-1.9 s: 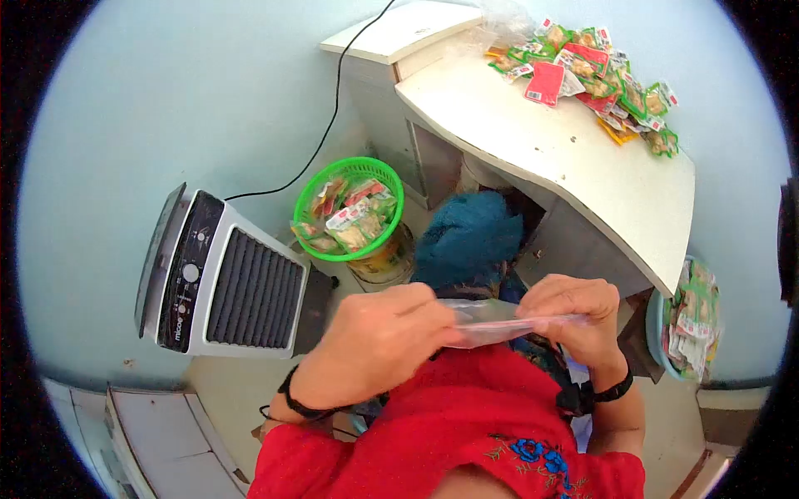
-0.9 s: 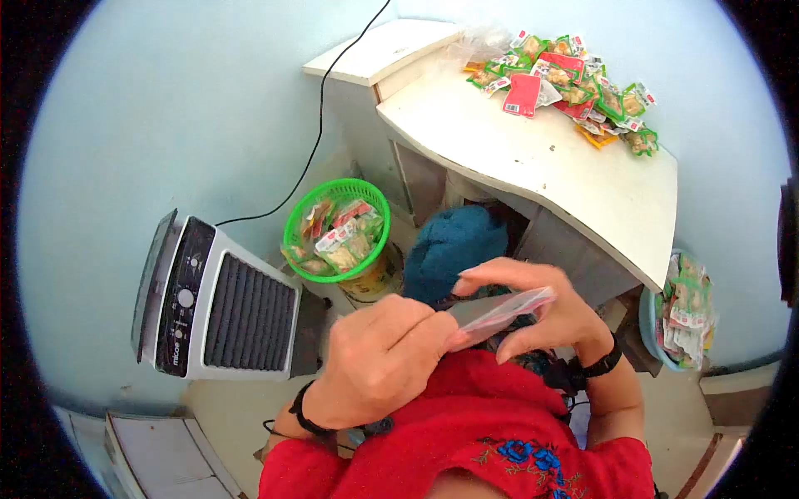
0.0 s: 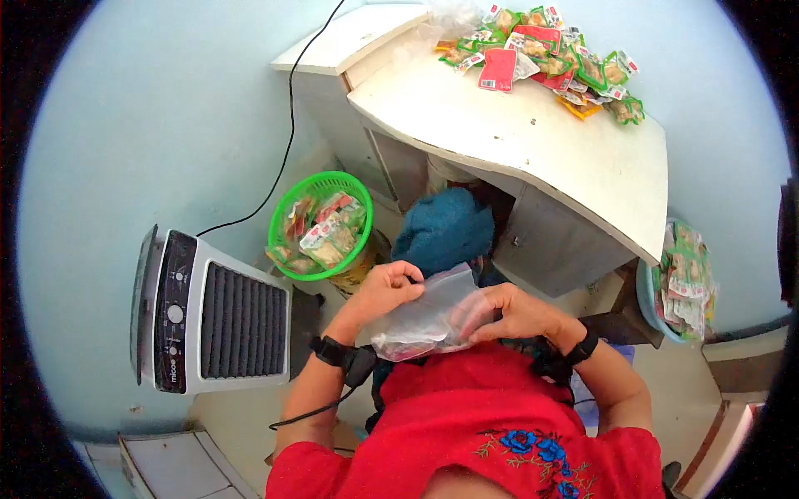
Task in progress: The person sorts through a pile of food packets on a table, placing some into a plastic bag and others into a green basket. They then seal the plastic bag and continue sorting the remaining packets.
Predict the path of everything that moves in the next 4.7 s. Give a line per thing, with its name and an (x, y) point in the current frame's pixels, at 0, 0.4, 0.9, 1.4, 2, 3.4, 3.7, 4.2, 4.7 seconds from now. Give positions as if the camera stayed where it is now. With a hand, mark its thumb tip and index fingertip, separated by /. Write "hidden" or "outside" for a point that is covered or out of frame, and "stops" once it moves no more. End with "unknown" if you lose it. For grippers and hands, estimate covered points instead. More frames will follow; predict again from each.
clear zip bag filled with snack packets: (427, 319) (429, 325) (426, 331) (409, 278) (386, 229) (325, 195) (337, 182) (339, 189) hidden
left hand: (424, 288)/(420, 286) (426, 315)/(424, 311) (424, 311)/(424, 310) (361, 275)/(387, 264) (375, 242)/(371, 230) (329, 181)/(317, 183) (345, 179)/(330, 174) (337, 190)/(326, 185) (356, 125)/(347, 116)
right hand: (475, 345)/(466, 336) (470, 337)/(463, 277) (466, 344)/(444, 307) (444, 265)/(438, 261) (416, 243)/(419, 230) (435, 225)/(426, 222) (434, 223)/(425, 222) (436, 223)/(426, 222) (439, 229)/(428, 221)

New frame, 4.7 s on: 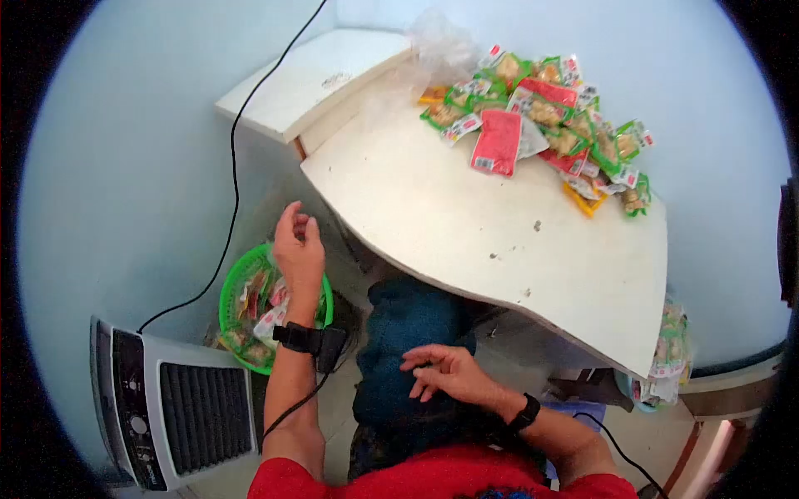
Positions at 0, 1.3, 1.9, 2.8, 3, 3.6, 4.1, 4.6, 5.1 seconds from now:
clear zip bag with red seal line: (406, 85) (391, 101) (508, 166) (522, 213) (497, 216) (525, 166) (505, 183) (494, 197) (486, 198)
left hand: (311, 221)/(300, 204) (376, 172)/(351, 151) (378, 168)/(381, 174) (480, 228)/(478, 214) (446, 211)/(439, 205) (441, 190)/(439, 196) (415, 211)/(420, 232) (418, 181)/(415, 195) (418, 186)/(412, 195)
right hand: (417, 372)/(403, 356) (418, 97)/(415, 94) (528, 188)/(527, 150) (552, 170)/(544, 169) (548, 180)/(540, 191) (589, 156)/(564, 151) (577, 159)/(555, 153) (558, 183)/(531, 158) (548, 192)/(527, 161)

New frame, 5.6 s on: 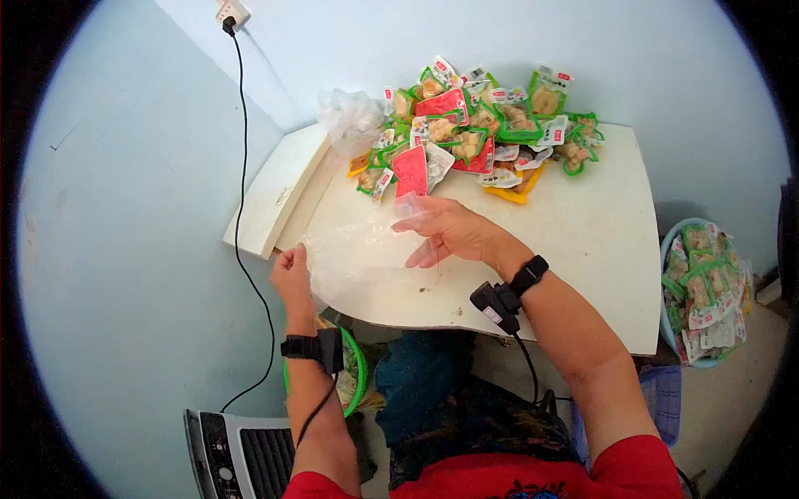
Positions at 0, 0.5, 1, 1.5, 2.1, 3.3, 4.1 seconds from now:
left hand: (301, 247)/(301, 252) (429, 271)/(419, 258) (411, 272)/(413, 250) (411, 266)/(407, 250) (413, 263)/(403, 251) (377, 269)/(373, 239) (383, 269)/(382, 249)
right hand: (414, 226)/(407, 204) (414, 198)/(394, 214) (413, 198)/(391, 208) (416, 200)/(386, 238) (401, 207)/(372, 237) (431, 200)/(428, 207) (392, 211)/(385, 207)

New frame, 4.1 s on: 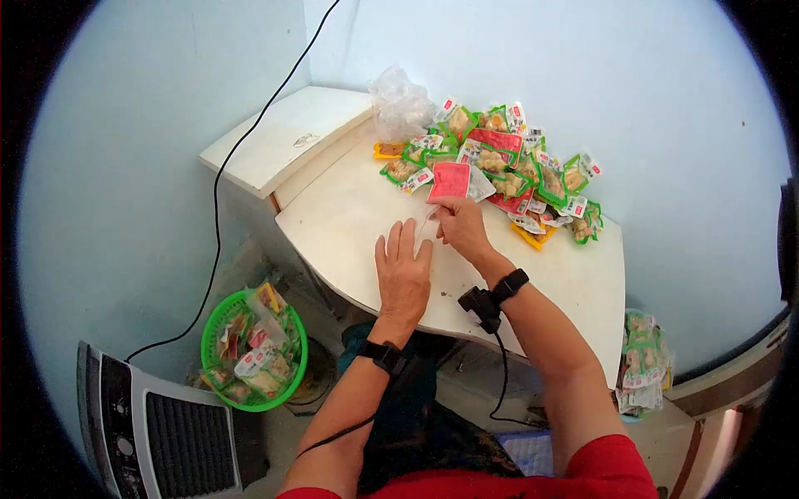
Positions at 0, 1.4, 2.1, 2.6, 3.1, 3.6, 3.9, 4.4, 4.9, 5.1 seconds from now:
clear zip bag with red seal line: (393, 227) (389, 223) (386, 218) (382, 219) (378, 217) (384, 220) (396, 221) stops
green snack packet: (407, 175) (481, 196) (425, 233) (375, 228) (369, 231) (358, 236) (366, 236) stops
green snack packet: (509, 185) (509, 185) (509, 185) (509, 185) (509, 185) (509, 185) (509, 185) (509, 185) (499, 203) (498, 210)
left hand: (416, 261)/(426, 242) (409, 260)/(412, 220) (422, 261)/(421, 218) (430, 264)/(426, 219) (427, 260)/(423, 219) (425, 262)/(429, 219) (422, 265)/(427, 219) (420, 280)/(424, 233) stops
right hand: (436, 210)/(426, 203) (510, 190)/(499, 189) (440, 248)/(434, 222) (415, 222)/(400, 222) (416, 226)/(400, 230) (391, 234)/(386, 237) (398, 239)/(398, 239) (510, 205)/(512, 193) (503, 219)/(507, 217) (499, 233)/(503, 233)

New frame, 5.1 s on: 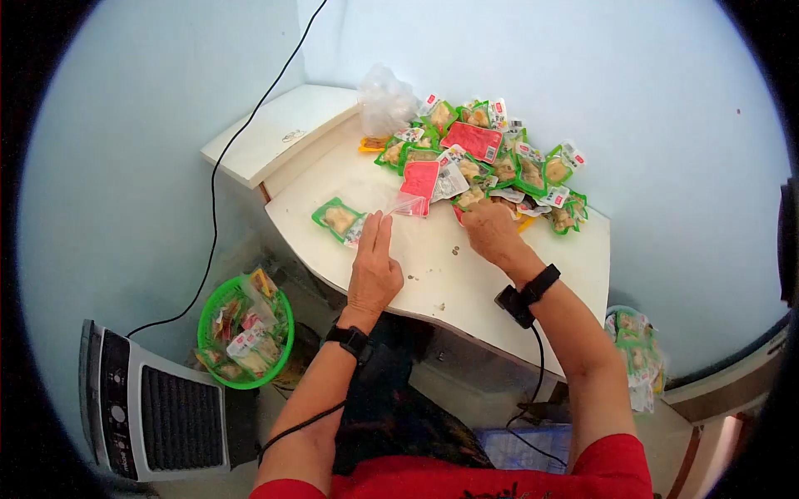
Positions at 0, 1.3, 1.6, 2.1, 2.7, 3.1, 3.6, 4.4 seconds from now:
green snack packet: (472, 198) (501, 269) (503, 267) (490, 265) (395, 227) (360, 201) (367, 198) (358, 200)
right hand: (471, 221)/(475, 221) (521, 282)/(523, 300) (508, 262)/(528, 249) (508, 257)/(505, 254) (412, 227)/(403, 219) (380, 207)/(371, 202) (389, 203)/(377, 204) (420, 210)/(422, 219)

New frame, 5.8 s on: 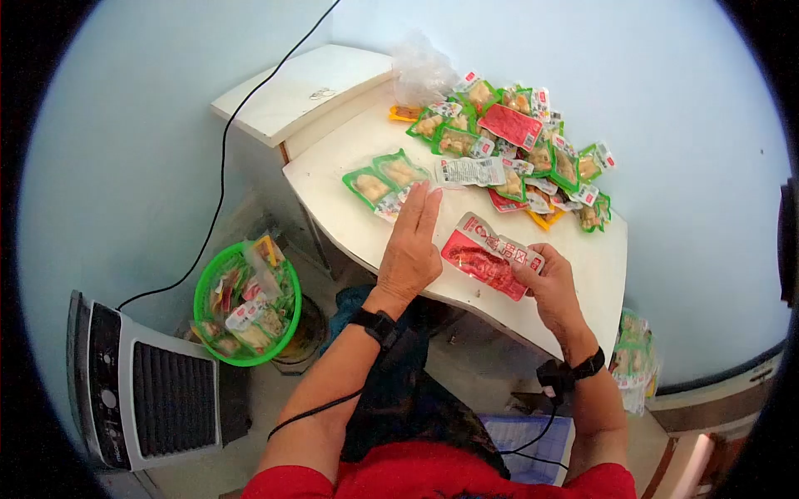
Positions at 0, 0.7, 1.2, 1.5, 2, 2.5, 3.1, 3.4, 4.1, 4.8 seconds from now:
red snack packet: (491, 256) (446, 222) (409, 179) (404, 173) stops
white and magenta snack packet: (471, 172) (471, 172) (471, 172) (471, 172) (471, 172) (470, 171) (495, 154) (521, 197) (452, 225) (450, 236)
right hand: (513, 265)/(519, 257) (469, 227)/(461, 216) (437, 196)/(431, 188) (436, 189)/(426, 185) (435, 196)/(434, 191) (490, 189)/(487, 169) (504, 148)/(507, 150) (548, 193)/(542, 198) (475, 213)/(467, 212) (470, 225)/(461, 219)

